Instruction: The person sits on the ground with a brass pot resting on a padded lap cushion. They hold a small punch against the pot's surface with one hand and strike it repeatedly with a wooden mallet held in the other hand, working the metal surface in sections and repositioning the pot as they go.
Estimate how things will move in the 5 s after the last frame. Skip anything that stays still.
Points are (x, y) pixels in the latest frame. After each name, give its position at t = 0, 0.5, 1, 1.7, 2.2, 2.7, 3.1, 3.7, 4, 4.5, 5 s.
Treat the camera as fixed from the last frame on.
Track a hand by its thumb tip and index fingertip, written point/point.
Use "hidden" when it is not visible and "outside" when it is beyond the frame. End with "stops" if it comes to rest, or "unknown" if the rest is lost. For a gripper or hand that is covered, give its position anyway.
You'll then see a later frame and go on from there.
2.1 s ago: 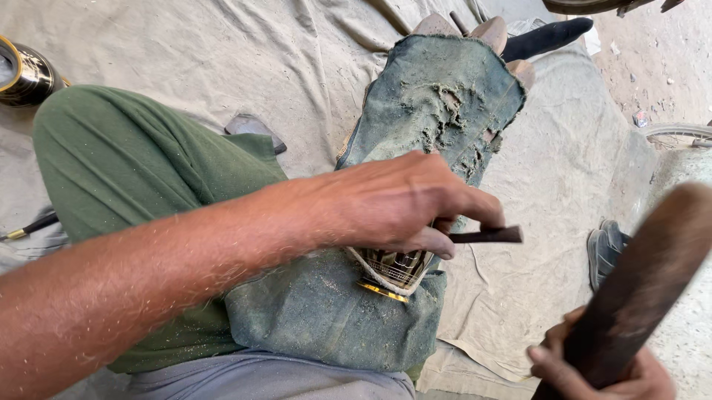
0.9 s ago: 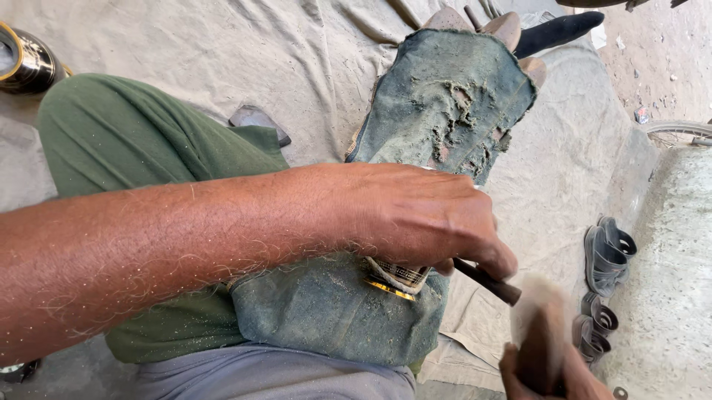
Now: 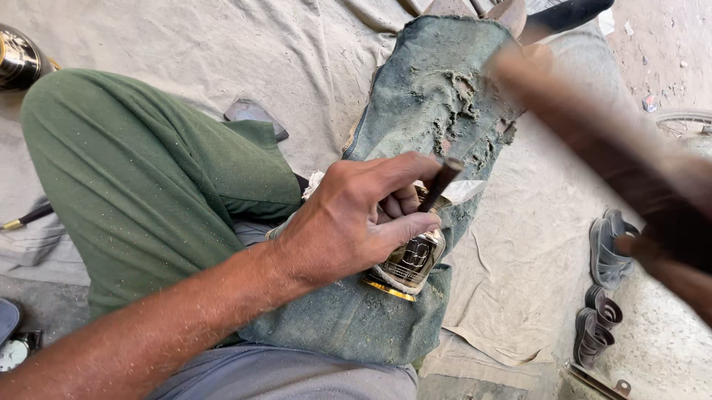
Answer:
dark metal punch: (438, 187) (440, 193) (399, 187) (389, 190) (442, 196) (488, 273) (486, 288) (478, 195) (475, 194) (476, 209) (448, 199)
flat wooden mallet stick: (612, 161) (658, 116) (584, 179) (503, 247) (470, 252) (532, 332) (501, 329) (530, 291) (586, 254) (629, 190) (547, 201)
left hand: (435, 226)/(441, 187) (436, 232)/(443, 186) (416, 218)/(397, 199) (393, 224)/(391, 182) (438, 245)/(443, 207) (462, 274)/(495, 267) (460, 275)/(502, 291) (451, 234)/(481, 187) (451, 229)/(487, 180) (445, 238)/(478, 199) (437, 243)/(446, 193)
right hand: (590, 237)/(621, 202) (581, 234)/(600, 181) (557, 192)/(550, 123) (463, 284)/(465, 254) (446, 280)/(440, 248) (446, 342)/(461, 335) (441, 336)/(454, 340) (487, 318)/(509, 281) (524, 311)/(547, 274) (551, 282)/(568, 229) (557, 251)/(574, 217)

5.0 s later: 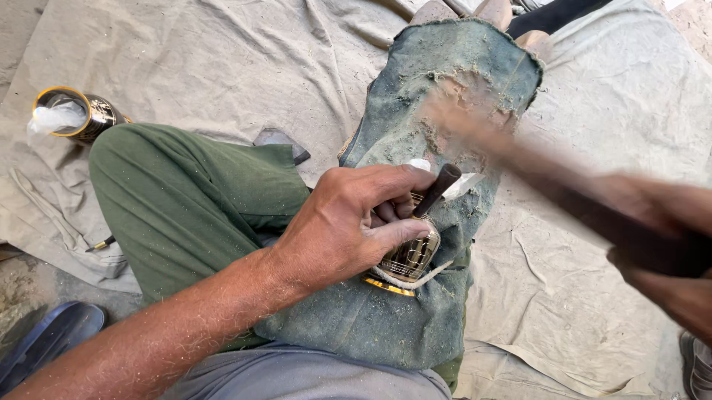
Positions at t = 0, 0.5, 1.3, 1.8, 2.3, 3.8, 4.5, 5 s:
dark metal punch: (434, 192) (407, 204) (393, 221) (445, 200) (457, 206) (491, 242) (492, 261) (369, 189)
flat wooden mallet stick: (573, 191) (504, 179) (570, 198) outside outside (625, 318) (594, 362) (472, 388)
left hand: (428, 237)/(432, 187) (414, 240)/(403, 200) (414, 243)/(402, 210) (452, 232)/(434, 205) (451, 228)/(453, 201) (448, 245)/(448, 247) (463, 255)/(461, 256) (367, 224)/(375, 194)
right hand: (593, 246)/(608, 206) (575, 208)/(544, 157) (617, 239)/(640, 202) (594, 267)/(616, 211) (585, 257)/(600, 194) (491, 330)/(512, 295) (461, 359)/(489, 331) (471, 331)/(476, 320)

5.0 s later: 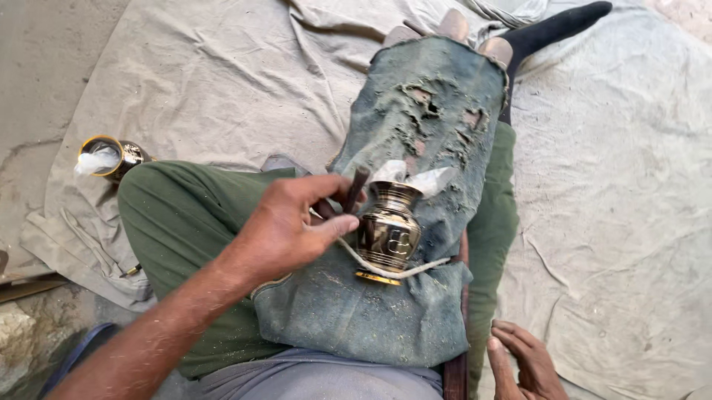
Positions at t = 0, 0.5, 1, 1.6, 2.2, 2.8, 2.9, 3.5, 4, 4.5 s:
small black and gold brass pot: (388, 231) (380, 227) (384, 230) (376, 249) stops
dark metal punch: (355, 192) (358, 194) (356, 205) (354, 183) (412, 183) (426, 201) (419, 201) (420, 194) (394, 183) (397, 194)
flat wooden mallet stick: (458, 333) (458, 333) (458, 333) (537, 313) (595, 298) (665, 159) (580, 188) (603, 187) (642, 298) (523, 166)
left hand: (355, 225)/(362, 197) (361, 233)/(366, 205) (361, 239)/(361, 205) (365, 220)/(368, 188) (407, 226)/(415, 169) (414, 233)/(434, 180) (413, 234)/(425, 183) (414, 232)/(418, 188) (403, 222)/(401, 171) (403, 228)/(394, 185)
right hand: (484, 336)/(489, 324) (437, 293)/(437, 247) (436, 295)/(445, 252) (452, 361)/(484, 306) (525, 349)/(559, 305) (640, 283)/(667, 229) (660, 259)/(679, 194) (653, 282)/(674, 227) (617, 289)/(661, 257) (626, 229)/(636, 182)

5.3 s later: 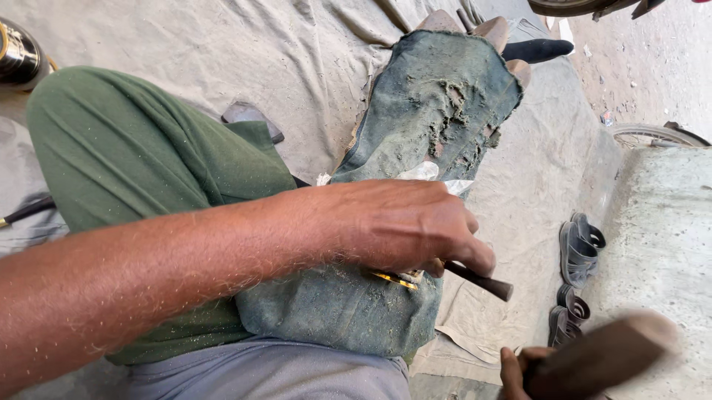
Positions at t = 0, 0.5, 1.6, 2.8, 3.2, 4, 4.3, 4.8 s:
dark metal punch: (476, 279) (473, 291) (477, 269) (394, 192) (407, 201) (464, 200) (487, 236) (489, 260)
flat wooden mallet stick: (601, 358) (531, 352) (595, 365) (551, 99) (522, 129) (636, 278) (592, 300) (586, 346)
left hand: (455, 272)/(469, 276) (447, 282)/(471, 284) (441, 270)/(495, 269) (412, 230)/(403, 189) (415, 236)/(408, 199) (449, 234)/(469, 191) (454, 252)/(499, 226) (467, 252)/(500, 259)
right hand: (506, 361)/(528, 349) (502, 353)/(515, 360) (508, 348)/(529, 362) (560, 200)/(582, 187) (558, 209)/(579, 192) (572, 252)/(598, 232) (514, 331)/(539, 317) (496, 346)/(517, 342)

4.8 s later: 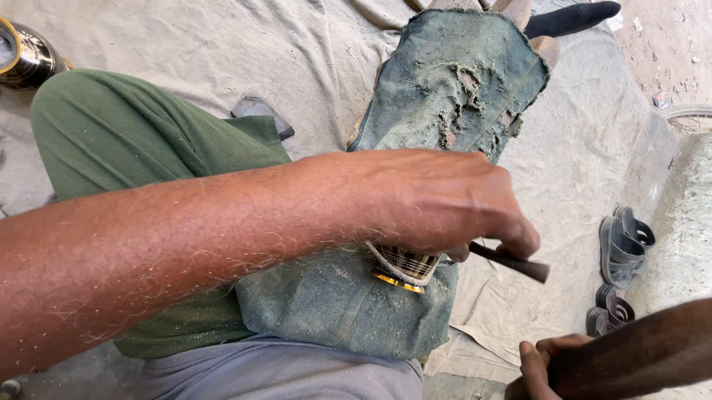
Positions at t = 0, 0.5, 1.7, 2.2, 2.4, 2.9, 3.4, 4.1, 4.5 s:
dark metal punch: (507, 260) (500, 257) (423, 179) (410, 188) (441, 184) (460, 187) (489, 217) (501, 279) (489, 294)
flat wooden mallet stick: (629, 356) (564, 295) hidden (619, 76) (643, 73) (608, 145) (634, 267) (545, 321) (553, 362)
left hand: (483, 251)/(521, 259) (474, 245)/(511, 253) (432, 219)/(424, 179) (435, 213)/(411, 195) (446, 221)/(435, 183) (453, 228)/(452, 189) (465, 243)/(490, 209) (472, 259)/(488, 267) (473, 277)/(462, 279)
right hand: (523, 350)/(547, 346) (531, 336)/(555, 321) (622, 223)/(627, 181) (615, 187)/(619, 147) (615, 204)/(619, 167) (615, 251)/(623, 220) (585, 319)/(604, 294) (506, 333)/(532, 329) (507, 337)/(519, 340)

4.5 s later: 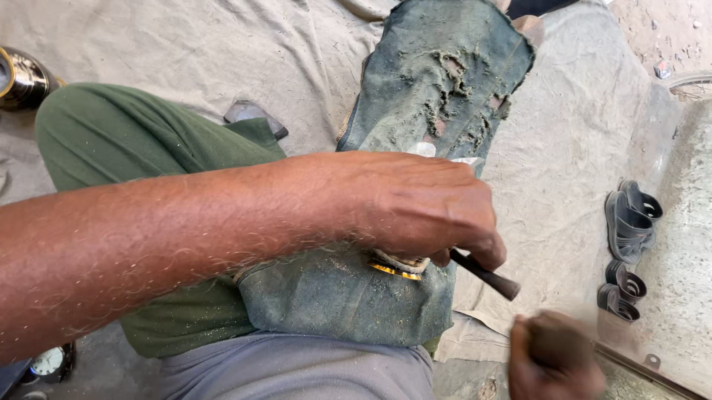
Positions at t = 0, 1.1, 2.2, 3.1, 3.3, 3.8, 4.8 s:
dark metal punch: (484, 274) (418, 199) (490, 218) (489, 262) (484, 277) (460, 212) (401, 164)
flat wooden mallet stick: (558, 340) (553, 172) (654, 304) (627, 342) (615, 357) (615, 338) (639, 155)
left hand: (468, 259)/(457, 263) (436, 219)/(419, 187) (465, 236)/(485, 218) (466, 249)/(464, 255) (470, 265)/(463, 270) (453, 239)/(484, 229) (421, 200)/(402, 167)
right hand: (511, 318)/(523, 321) (641, 216)/(653, 201) (586, 306)/(604, 298) (543, 315)/(555, 319) (548, 312)/(562, 322) (510, 301)/(539, 292) (544, 243)/(567, 197)

